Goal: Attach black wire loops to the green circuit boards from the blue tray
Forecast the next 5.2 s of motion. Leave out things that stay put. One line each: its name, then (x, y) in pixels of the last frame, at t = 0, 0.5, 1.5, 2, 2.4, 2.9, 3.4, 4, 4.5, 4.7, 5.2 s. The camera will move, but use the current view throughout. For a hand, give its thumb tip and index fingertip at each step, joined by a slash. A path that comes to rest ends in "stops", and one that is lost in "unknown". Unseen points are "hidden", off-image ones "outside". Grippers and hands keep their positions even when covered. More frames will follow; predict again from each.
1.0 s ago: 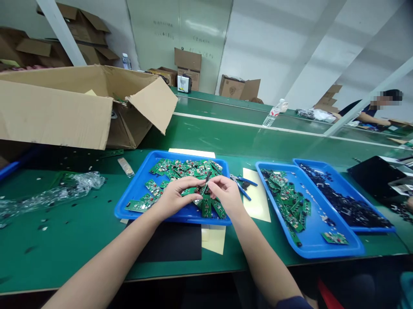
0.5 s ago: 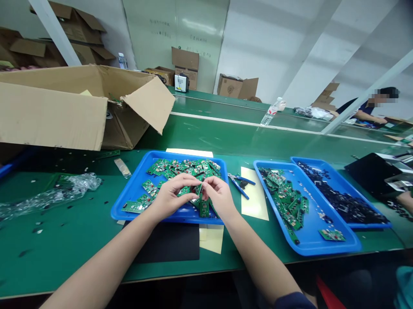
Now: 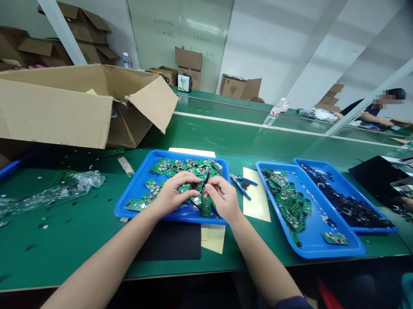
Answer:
small green circuit board: (203, 185) (202, 188) (201, 185) (191, 187) (197, 198) (200, 203) hidden hidden hidden hidden hidden
small green circuit board: hidden hidden hidden hidden hidden hidden hidden hidden (189, 183) (196, 185) (197, 188)
thin black wire strip: (208, 179) (219, 186) (206, 197) (219, 160) (209, 163) (203, 168) (245, 153) (289, 163) (234, 150) (210, 158) (205, 163)
left hand: (200, 193)/(201, 183) (195, 189)/(204, 184) (199, 192)/(204, 190) (197, 180)/(197, 189) (203, 185)/(201, 194) (206, 190)/(202, 196) (184, 177)/(183, 178) (184, 196)/(183, 188) (197, 189)/(187, 187) (199, 194)/(188, 191) (205, 197)/(200, 199)
right hand: (207, 187)/(207, 190) (205, 181)/(205, 194) (201, 189)/(205, 196) (211, 181)/(219, 164) (205, 186)/(209, 165) (203, 187)/(205, 167) (248, 165)/(251, 153) (286, 175)/(293, 166) (225, 170)/(240, 153) (205, 181)/(215, 160) (205, 186)/(208, 166)

